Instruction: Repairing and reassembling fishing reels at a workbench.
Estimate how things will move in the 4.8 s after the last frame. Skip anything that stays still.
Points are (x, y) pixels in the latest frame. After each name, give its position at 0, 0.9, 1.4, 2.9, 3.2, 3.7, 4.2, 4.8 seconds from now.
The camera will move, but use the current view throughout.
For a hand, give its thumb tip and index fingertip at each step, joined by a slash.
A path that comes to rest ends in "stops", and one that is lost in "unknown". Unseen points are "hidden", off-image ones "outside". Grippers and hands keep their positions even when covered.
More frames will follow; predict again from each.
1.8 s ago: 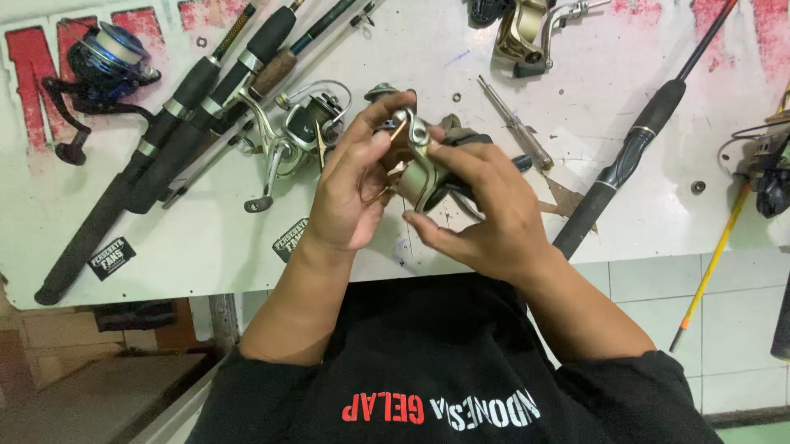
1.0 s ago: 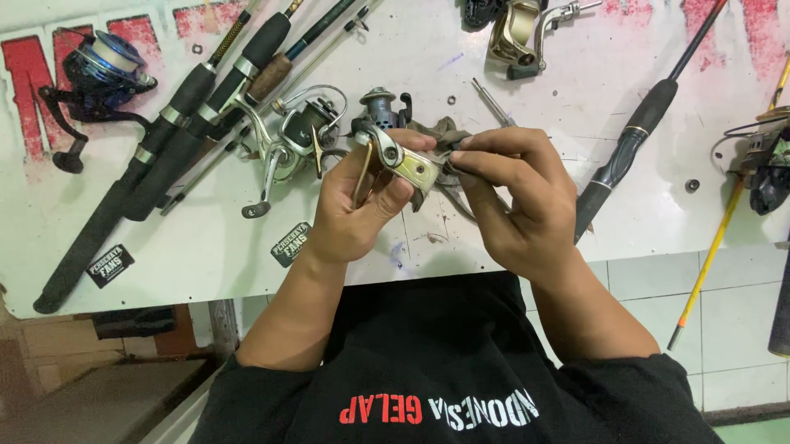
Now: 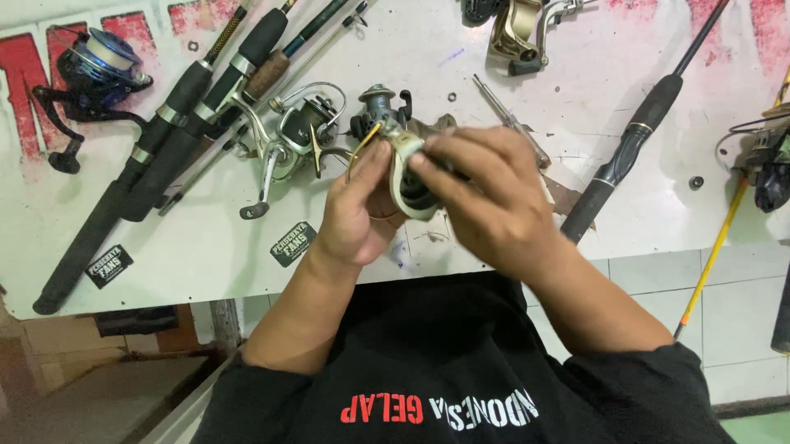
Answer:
silver reel rotor with gold bail wire: (409, 175) (399, 171) (394, 176) (423, 160) (423, 160) (437, 149) (430, 71) (411, 76)
dark folded sandpaper piece: (439, 168) (427, 162) hidden (468, 139) (466, 145) (477, 122) (502, 80) (474, 98)
left hand: (381, 153)/(413, 144) (373, 144)/(405, 142) (372, 155)/(402, 145) (412, 217)/(417, 123) (398, 208)/(410, 129) (341, 132)/(394, 101) (351, 48)/(415, 19) (361, 135)/(410, 40)
right hand: (422, 172)/(414, 156) (411, 193)/(398, 153) (394, 210)/(384, 167) (455, 158)/(452, 121) (436, 187)/(449, 117) (467, 151)/(470, 106) (488, 105)/(496, 61) (455, 108)/(458, 65)

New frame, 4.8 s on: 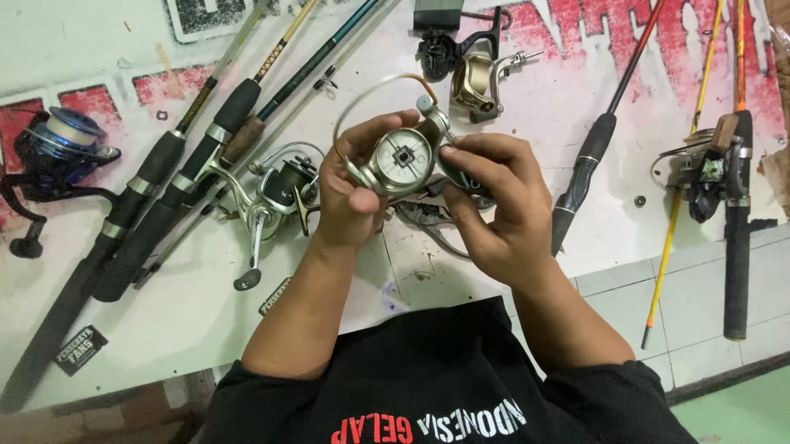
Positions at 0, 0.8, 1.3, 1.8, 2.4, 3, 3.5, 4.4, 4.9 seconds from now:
silver reel rotor with gold bail wire: (402, 157) (418, 168) (415, 162) (395, 162) (388, 157) (390, 163) (389, 167) (385, 148) (432, 170)
dark folded sandpaper piece: (462, 174) (461, 170) (469, 161) (454, 178) (422, 189) (464, 161) (454, 172) (483, 126) (485, 162)
left hand: (364, 214)/(394, 120) (435, 247)/(416, 135) (439, 191)/(414, 125) (381, 163)/(390, 125) (374, 160)/(386, 127) (363, 163)/(379, 131) (362, 165)/(379, 130) (353, 138)/(389, 115) (417, 185)/(401, 99)
right hand: (444, 181)/(446, 150) (445, 179)/(449, 147) (452, 165)/(437, 147) (445, 175)/(437, 153) (410, 195)/(394, 179) (438, 163)/(421, 144) (429, 173)/(415, 163) (468, 136)/(455, 115) (446, 177)/(468, 119)

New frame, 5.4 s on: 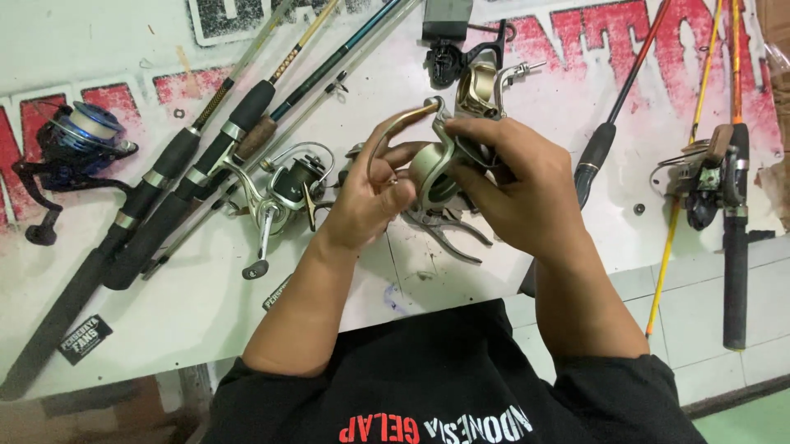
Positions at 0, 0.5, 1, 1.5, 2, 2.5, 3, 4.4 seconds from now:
silver reel rotor with gold bail wire: (434, 166) (413, 156) (384, 130) (399, 134) (400, 138) (408, 138) (384, 132) (401, 158)
dark folded sandpaper piece: (475, 150) (492, 166) (456, 175) (484, 176) (456, 170) (451, 167) (447, 168) (483, 152)
left hand: (409, 189)/(422, 109) (396, 173)/(389, 87) (354, 138)/(343, 82) (377, 155)/(367, 85) (371, 146)/(383, 103) (379, 149)/(384, 108) (354, 144)/(366, 97) (385, 174)/(409, 106)
right hand: (457, 174)/(452, 124) (482, 174)/(477, 155) (448, 185)/(444, 170) (460, 173)/(460, 156) (457, 182)/(459, 161) (445, 166)/(460, 150) (442, 159)/(454, 154) (463, 145)/(481, 139)

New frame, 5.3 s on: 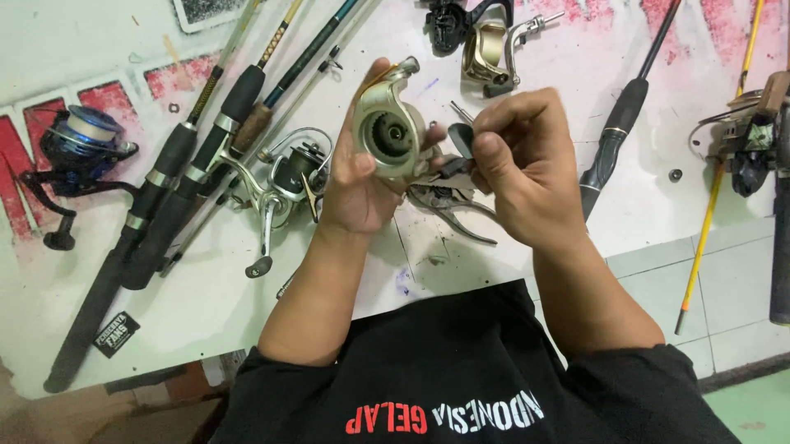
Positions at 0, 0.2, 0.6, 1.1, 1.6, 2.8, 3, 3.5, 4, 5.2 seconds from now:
silver reel rotor with gold bail wire: (388, 133) (394, 127) (416, 137) (420, 66) (353, 49) (327, 20) (347, 13) (396, 68) (388, 139) (372, 122)
dark folded sandpaper piece: (463, 139) (468, 145) (491, 167) (484, 127) (467, 96) hidden hidden hidden hidden hidden
left hand: (381, 159)/(382, 58) (391, 165)/(375, 71) (423, 195)/(368, 95) (311, 135)/outside (305, 43)/outside (335, 25)/outside (371, 25)/outside (411, 115)/(315, 6) (409, 182)/(313, 63) (384, 161)/(313, 76)
right hand: (483, 141)/(493, 124) (462, 182)/(474, 136) (452, 181)/(468, 141) (463, 99)/(456, 104) (427, 117)/(439, 75) (414, 82)/(389, 48) (421, 88)/(394, 55) (438, 122)/(421, 90) (427, 155)/(409, 123) (421, 151)/(393, 124)

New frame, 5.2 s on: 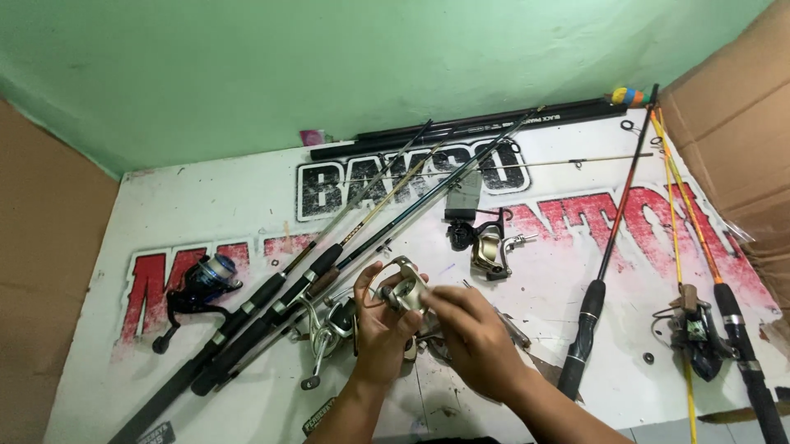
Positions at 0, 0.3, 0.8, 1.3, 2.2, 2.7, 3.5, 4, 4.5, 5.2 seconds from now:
silver reel rotor with gold bail wire: (409, 294) (407, 289) (405, 293) (407, 303) (401, 312) (407, 316) (404, 314) (406, 312) (405, 312) (419, 314)
left hand: (414, 318)/(376, 263) (416, 314)/(375, 265) (416, 317)/(376, 269) (410, 322)/(366, 264) (411, 325)/(413, 313) (413, 318)/(374, 268) (407, 315)/(381, 267) (414, 315)/(379, 269) (407, 311)/(386, 270) (416, 317)/(379, 273)
right hand: (438, 316)/(422, 296) (433, 328)/(419, 306) (429, 328)/(417, 310) (436, 323)/(427, 302) (430, 324)/(420, 302) (443, 316)/(427, 300) (438, 327)/(423, 314) (437, 336)/(426, 312) (431, 336)/(424, 325) (439, 328)/(436, 309)

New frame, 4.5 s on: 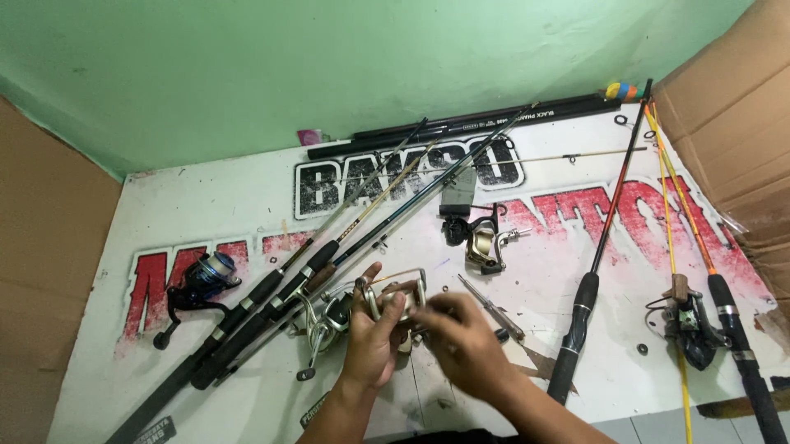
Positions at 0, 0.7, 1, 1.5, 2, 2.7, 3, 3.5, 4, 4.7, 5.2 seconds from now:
left hand: (399, 300)/(378, 262) (406, 306)/(372, 265) (421, 316)/(396, 265) (391, 297)/(409, 279) (383, 293)/(390, 281) (406, 314)/(371, 273) (404, 313)/(371, 273) (403, 315)/(366, 266) (394, 308)/(389, 260) (385, 308)/(390, 260) (384, 305)/(392, 262)
right hand: (422, 325)/(415, 315) (429, 316)/(426, 299) (424, 320)/(419, 300) (421, 315)/(411, 299) (421, 321)/(411, 303) (423, 315)/(410, 296) (418, 322)/(410, 295) (424, 312)/(412, 290) (420, 325)/(409, 301) (432, 318)/(419, 289) (432, 318)/(420, 292)

